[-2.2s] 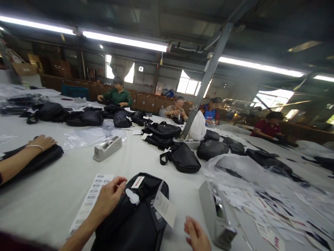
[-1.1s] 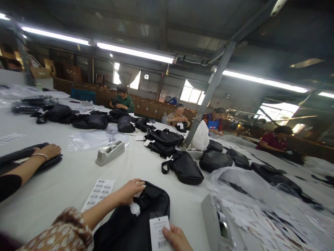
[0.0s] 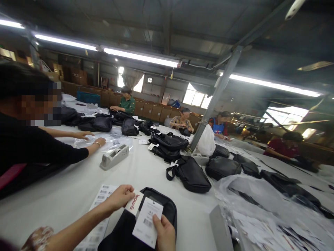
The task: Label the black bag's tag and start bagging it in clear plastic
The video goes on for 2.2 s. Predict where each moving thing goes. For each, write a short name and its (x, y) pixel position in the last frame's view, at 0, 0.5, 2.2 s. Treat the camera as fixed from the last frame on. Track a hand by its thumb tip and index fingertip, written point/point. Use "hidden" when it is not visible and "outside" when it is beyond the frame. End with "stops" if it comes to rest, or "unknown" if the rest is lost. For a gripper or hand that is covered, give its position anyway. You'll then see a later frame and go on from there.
black bag: (140, 227) (140, 227) (150, 223)
white barcode hang tag: (148, 222) (135, 217) hidden
left hand: (139, 195)/(135, 197) (138, 201)/(134, 198) (155, 204)/(151, 209)
right hand: (152, 213)/(150, 211) (149, 209)/(144, 213) (162, 221)/(162, 226)

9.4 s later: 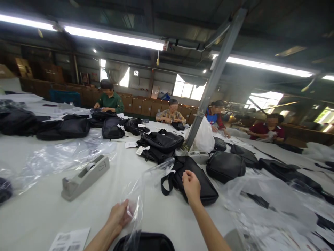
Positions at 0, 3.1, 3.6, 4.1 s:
clear plastic bag: (142, 194) (137, 246) (148, 206) (154, 186)

